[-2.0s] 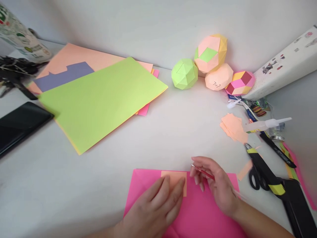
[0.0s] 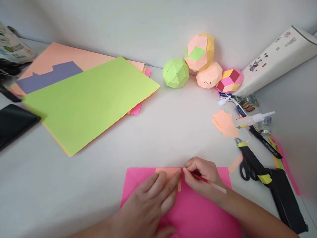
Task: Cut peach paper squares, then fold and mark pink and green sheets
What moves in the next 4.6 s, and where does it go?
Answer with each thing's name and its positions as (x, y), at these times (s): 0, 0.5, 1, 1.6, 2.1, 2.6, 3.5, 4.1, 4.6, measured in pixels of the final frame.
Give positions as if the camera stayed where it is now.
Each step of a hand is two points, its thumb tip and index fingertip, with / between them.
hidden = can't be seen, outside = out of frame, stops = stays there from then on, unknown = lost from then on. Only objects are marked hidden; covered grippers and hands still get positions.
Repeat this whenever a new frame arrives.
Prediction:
small peach paper square: (168, 178) (168, 178) (180, 185) (196, 180) (191, 175) (190, 176) (189, 176) (190, 174) (183, 174)
red pen: (204, 180) (205, 178) (217, 157) (230, 204) (215, 189) (215, 189) (214, 189) (212, 193) (210, 154)
left hand: (178, 228)/(179, 186) (178, 229)/(178, 187) (188, 235)/(192, 193) (204, 222)/(203, 187) (211, 222)/(198, 183) (212, 223)/(197, 184) (209, 223)/(198, 185) (201, 216)/(200, 183) (189, 216)/(189, 180)
right hand: (186, 169)/(192, 178) (186, 167)/(193, 175) (211, 147)/(212, 155) (217, 182)/(210, 183) (213, 191)/(200, 184) (211, 190)/(200, 185) (211, 189)/(201, 185) (211, 179)/(203, 167) (211, 147)/(206, 141)

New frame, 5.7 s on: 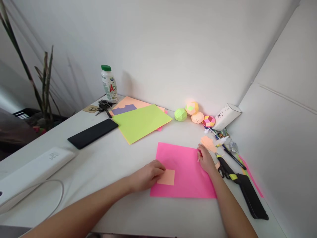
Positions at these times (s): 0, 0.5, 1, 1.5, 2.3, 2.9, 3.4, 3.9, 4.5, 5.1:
small peach paper square: hidden (165, 178) (157, 180) (154, 184) stops
red pen: (199, 157) (201, 161) (170, 185) (168, 190) stops
right hand: (198, 152)/(196, 149) (193, 157)/(191, 153) (167, 181)/(160, 183) (161, 188)/(157, 188) stops

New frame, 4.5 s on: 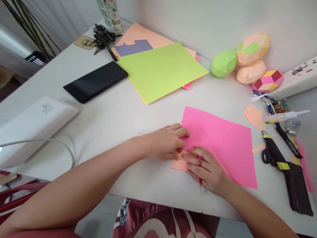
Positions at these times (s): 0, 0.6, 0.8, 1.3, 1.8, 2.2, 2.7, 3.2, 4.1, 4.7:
small peach paper square: (180, 161) (180, 162) (182, 166) (190, 163) (190, 163) (190, 163) (190, 163) (190, 163) (190, 164) (193, 161)
red pen: (201, 173) (200, 173) (200, 174) (230, 182) (220, 194) (217, 193) (216, 193) (216, 193) (229, 166) (223, 164)
left hand: (176, 154)/(175, 155) (177, 154)/(175, 156) (179, 160)/(176, 166) (187, 166)/(179, 167) (191, 166)/(179, 167) (191, 168)/(179, 168) (191, 168)/(179, 168) (190, 167)/(179, 169) (191, 164)/(179, 167) (192, 156)/(196, 145)
right hand: (190, 167)/(187, 167) (190, 168)/(186, 167) (191, 167)/(185, 167) (214, 170)/(207, 175) (204, 180)/(203, 184) (202, 180)/(205, 186) (202, 180)/(205, 186) (203, 180)/(205, 186) (217, 160)/(218, 164) (213, 154)/(207, 148)

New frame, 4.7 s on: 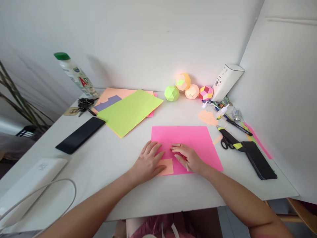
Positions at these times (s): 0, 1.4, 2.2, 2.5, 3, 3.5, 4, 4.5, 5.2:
small peach paper square: (165, 167) (172, 166) stops
left hand: (164, 163)/(165, 153) (167, 167)/(168, 160) (167, 167)/(167, 160) (167, 166)/(167, 160) (167, 167)/(167, 160) (168, 164)/(166, 166) (168, 166)/(165, 168) stops
right hand: (176, 155)/(170, 152) (174, 166)/(172, 164) stops

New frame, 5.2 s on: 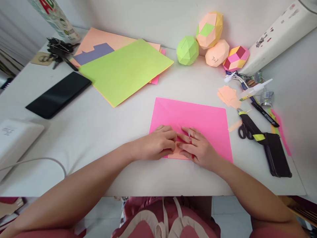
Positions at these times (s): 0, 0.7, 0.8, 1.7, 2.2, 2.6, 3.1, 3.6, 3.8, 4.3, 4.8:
small peach paper square: (177, 151) (179, 151) (179, 151) (179, 152) (183, 155) (184, 151) stops
red pen: (191, 145) (193, 145) (193, 145) (193, 145) (192, 144) (252, 138) (214, 173) (209, 173) stops
left hand: (174, 148)/(168, 154) (174, 148)/(171, 156) (175, 148)/(171, 156) (172, 149)/(171, 156) (177, 154)/(183, 162) (174, 155)/(185, 161) (178, 160)/(189, 161) stops
right hand: (181, 149)/(177, 146) (184, 152)/(180, 149) (184, 152)/(180, 149) (185, 152)/(181, 149) (185, 151)/(179, 148) (264, 133)/(233, 131) (200, 164)/(201, 166) (199, 166)/(200, 168) stops

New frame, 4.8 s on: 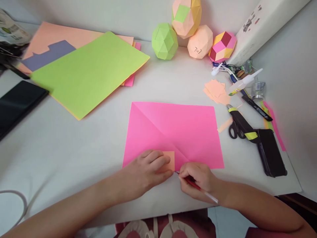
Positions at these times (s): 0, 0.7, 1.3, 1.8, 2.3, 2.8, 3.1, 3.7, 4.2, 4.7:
small peach paper square: (166, 161) (167, 162) (166, 169) (167, 163) (163, 150) (162, 148) (162, 148) (160, 156) (151, 137) (152, 134)
red pen: (196, 186) (199, 183) (216, 142) (197, 183) (197, 183) (197, 182) (196, 182) (219, 150) (223, 131) (224, 129)
left hand: (162, 173)/(174, 172) (160, 172)/(174, 172) (161, 162)/(171, 164) (164, 164)/(168, 165) (157, 149)/(157, 146) (157, 150)/(160, 143) (156, 150)/(159, 144) (155, 149)/(157, 149) (146, 132)/(146, 136) (144, 131)/(147, 135)
right hand: (184, 177)/(184, 184) (184, 175)/(186, 179) (205, 132)/(201, 135) (181, 181)/(182, 182) (183, 179)/(188, 181) (183, 178)/(188, 181) (183, 179)/(188, 182) (210, 140)/(203, 142) (211, 135)/(214, 121) (214, 133)/(215, 123)

